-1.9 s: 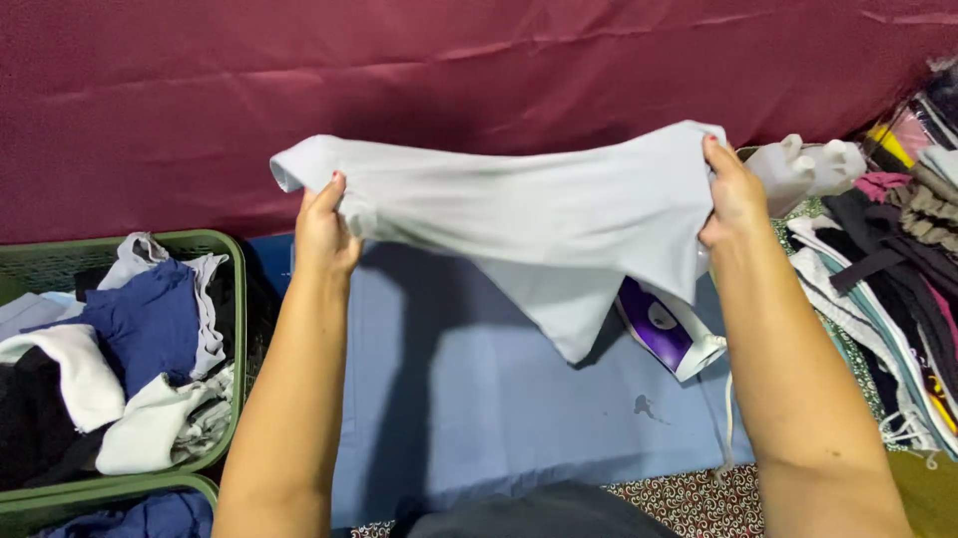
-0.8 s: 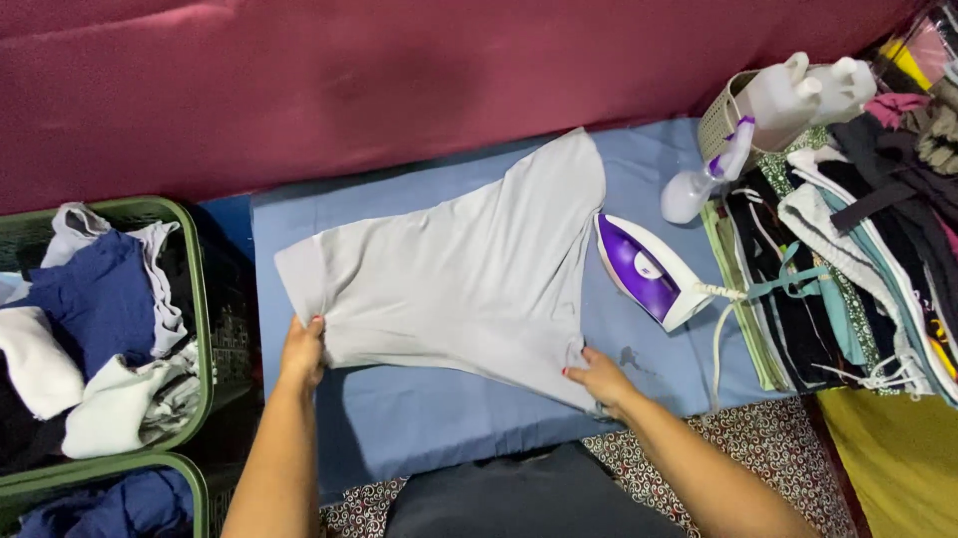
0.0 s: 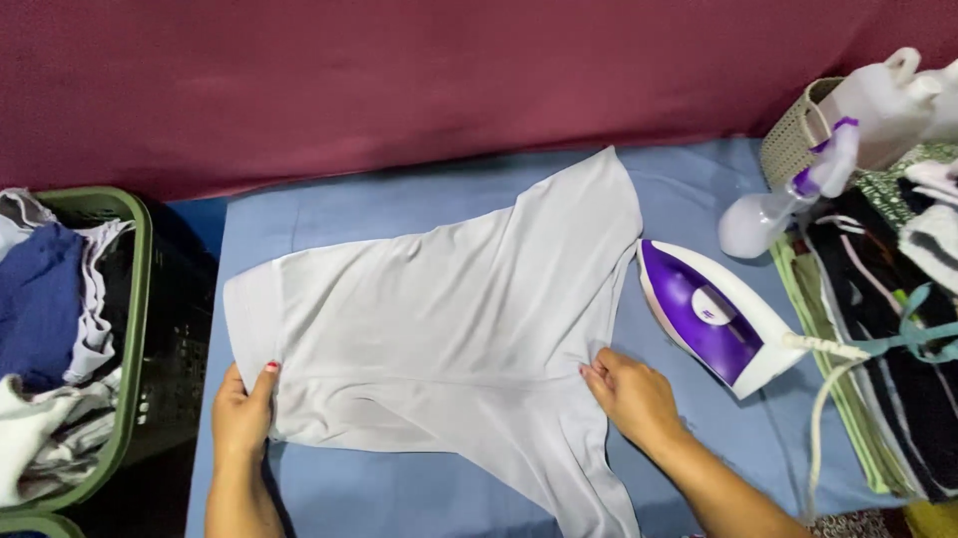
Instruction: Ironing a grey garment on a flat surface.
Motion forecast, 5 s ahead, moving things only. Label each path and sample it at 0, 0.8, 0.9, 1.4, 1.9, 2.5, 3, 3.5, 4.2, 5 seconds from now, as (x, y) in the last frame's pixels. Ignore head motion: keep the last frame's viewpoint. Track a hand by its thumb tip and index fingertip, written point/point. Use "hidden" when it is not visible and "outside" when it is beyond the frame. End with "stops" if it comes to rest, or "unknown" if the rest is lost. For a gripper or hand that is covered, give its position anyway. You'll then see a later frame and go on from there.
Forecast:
light grey garment: (452, 332) (469, 389) (467, 386) (466, 405) (464, 359) (498, 376) (486, 372) (486, 372) (478, 303) (492, 340)
purple and white iron: (713, 317) (713, 317) (713, 317) (759, 351) (825, 410) (825, 410) (783, 391) (623, 536) (446, 482) (349, 412)
left hand: (274, 365)/(271, 358) (576, 520)/(595, 487) (578, 505)/(589, 492) (604, 499)/(624, 460) (602, 452)/(598, 444) outside/(664, 520) outside/(704, 524) (298, 367)/(229, 361) (286, 299)/(249, 290) (268, 303)/(253, 281)
right hand: (582, 372)/(602, 378) (614, 406)/(609, 389) (623, 400)/(618, 381) (779, 320)/(787, 305) (629, 222)/(654, 206) (688, 216)/(689, 204) (760, 298)/(791, 276) (588, 423)/(619, 385) (450, 390)/(476, 350) (360, 345)/(390, 313)

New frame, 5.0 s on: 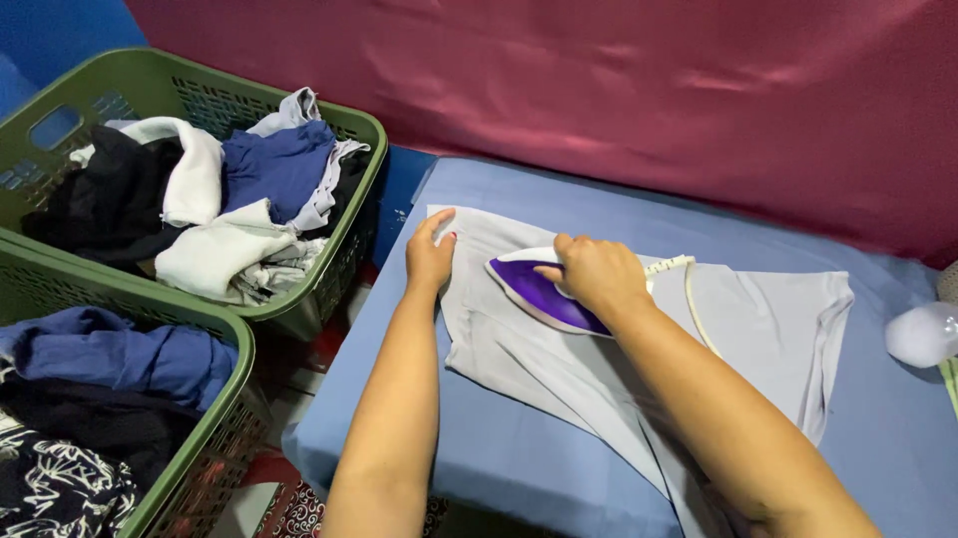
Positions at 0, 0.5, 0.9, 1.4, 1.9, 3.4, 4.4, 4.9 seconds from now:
purple and white iron: (557, 288) (524, 246) (528, 248) (543, 282) (559, 265) (675, 320) (703, 371) (773, 380)
left hand: (453, 236)/(453, 213) (457, 240)/(441, 212) (452, 240)/(441, 209) (450, 238)/(442, 207) (449, 237)/(440, 208) (547, 285)/(501, 244) (545, 284)/(498, 241) (593, 302)/(575, 256)
right hand: (537, 277)/(570, 262) (510, 233)/(542, 221) (509, 231)/(539, 217) (526, 265)/(556, 249) (544, 251)/(573, 235) (636, 295)/(670, 280) (663, 347)/(697, 334) (722, 346)/(756, 330)

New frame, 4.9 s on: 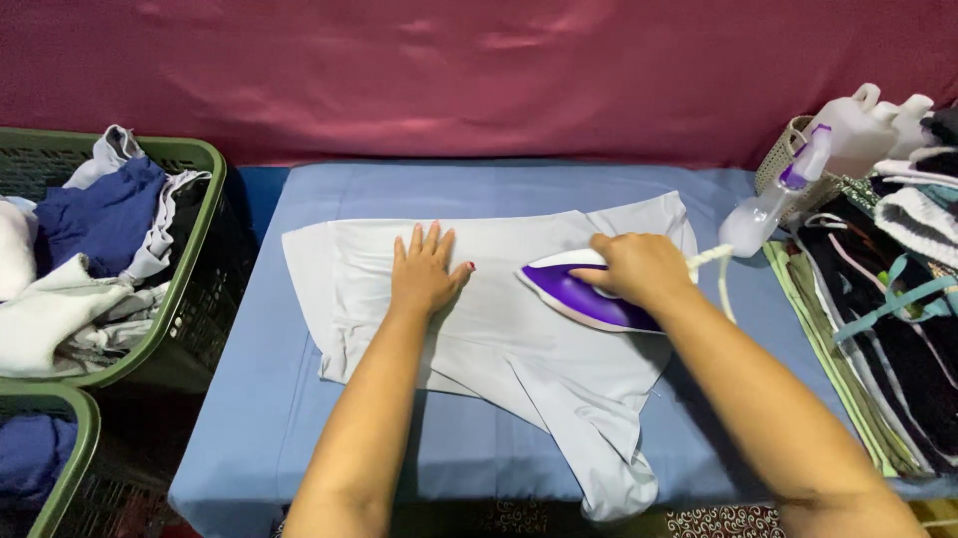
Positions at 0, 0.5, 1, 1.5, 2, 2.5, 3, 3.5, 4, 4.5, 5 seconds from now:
purple and white iron: (593, 290) (535, 227) (547, 229) (595, 252) (605, 261) (607, 262) (610, 264) (608, 261) (614, 266) (691, 328) (606, 264)
left hand: (472, 266)/(449, 228) (471, 266)/(428, 224) (470, 265)/(426, 227) (469, 264)/(427, 226) (465, 264)/(424, 227) (465, 266)/(424, 227) (464, 267)/(425, 230) (462, 268)/(423, 230) (460, 269)/(425, 230) (456, 265)/(417, 230) (456, 265)/(417, 233)
right hand: (574, 275)/(602, 255) (512, 211)/(540, 195) (528, 209)/(558, 193) (575, 238)/(602, 218) (591, 275)/(602, 213) (589, 254)/(623, 202) (600, 270)/(600, 210) (587, 260)/(614, 198) (586, 237)/(616, 226) (661, 302)/(690, 289) (580, 240)/(606, 228)

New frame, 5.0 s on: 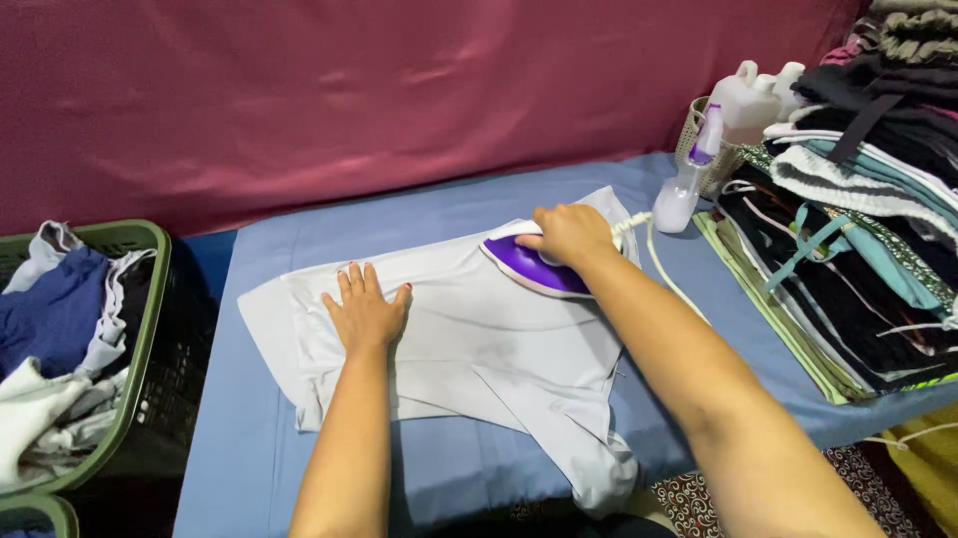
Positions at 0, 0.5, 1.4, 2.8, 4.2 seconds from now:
light grey garment: (457, 329) (457, 329) (476, 317) (460, 335) (458, 337)
purple and white iron: (545, 260) (552, 258) (732, 270) (730, 272) (553, 302)
left hand: (407, 287)/(364, 263) (408, 284)/(366, 261) (339, 298)/(278, 281) (412, 264)/(412, 253) (449, 278)/(443, 253)
right hand: (517, 242)/(540, 226) (525, 241)/(551, 227) (709, 251)/(733, 222) (582, 234)/(575, 225) (537, 288)/(563, 265)

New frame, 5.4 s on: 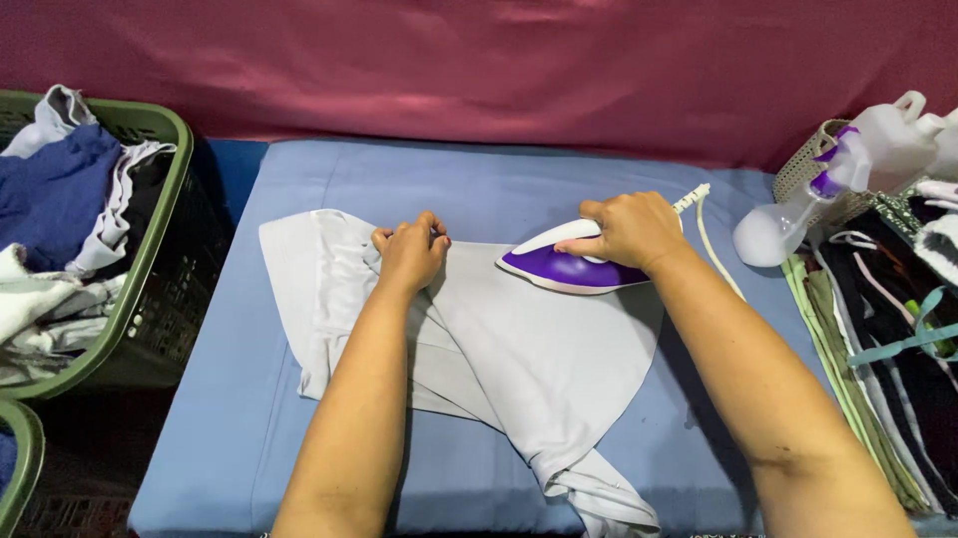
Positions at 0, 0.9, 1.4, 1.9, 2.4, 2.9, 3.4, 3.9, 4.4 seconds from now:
light grey garment: (479, 329) (474, 338) (477, 340) (471, 351) stops
purple and white iron: (576, 260) (637, 259) (588, 292) (604, 352) (551, 337) (499, 272) (542, 311) (633, 327) (632, 289)
left hand: (443, 238)/(442, 234) (441, 250)/(435, 241) (445, 252)/(447, 236) (470, 286)/(455, 249) (452, 275)/(440, 243) (448, 274)/(431, 238) (450, 273)/(434, 240) (525, 307)/(503, 256) (501, 309)/(455, 251)
right hand: (556, 253)/(594, 230) (616, 246)/(648, 228) (563, 281)/(595, 260) (576, 330)/(614, 308) (518, 308)/(569, 294) (469, 240)/(516, 236) (516, 279)/(565, 273) (612, 292)/(659, 286) (612, 277)/(647, 254)

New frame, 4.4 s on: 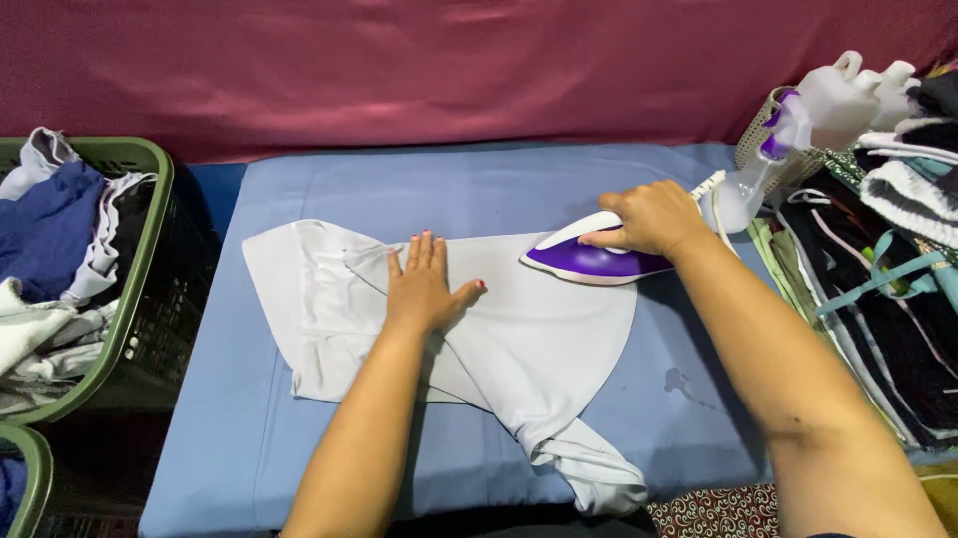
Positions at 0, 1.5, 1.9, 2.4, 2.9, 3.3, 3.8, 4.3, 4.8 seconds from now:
purple and white iron: (602, 251) (625, 246) (577, 278) (506, 296) (576, 345) (548, 332) (559, 284) (659, 243) (664, 212)
left hand: (483, 285)/(434, 236) (449, 273)/(421, 234) (444, 260)/(419, 232) (436, 253)/(413, 228) (443, 258)/(415, 229) (442, 255)/(417, 231) (444, 256)/(417, 232) (442, 266)/(420, 234) (466, 266)/(461, 256)
right hand: (582, 242)/(614, 219) (602, 226)/(636, 213) (553, 271)/(582, 249) (475, 270)/(515, 259) (555, 321)/(595, 304) (526, 320)/(561, 294) (533, 249)/(574, 246) (638, 206)/(678, 207) (632, 191)/(662, 172)

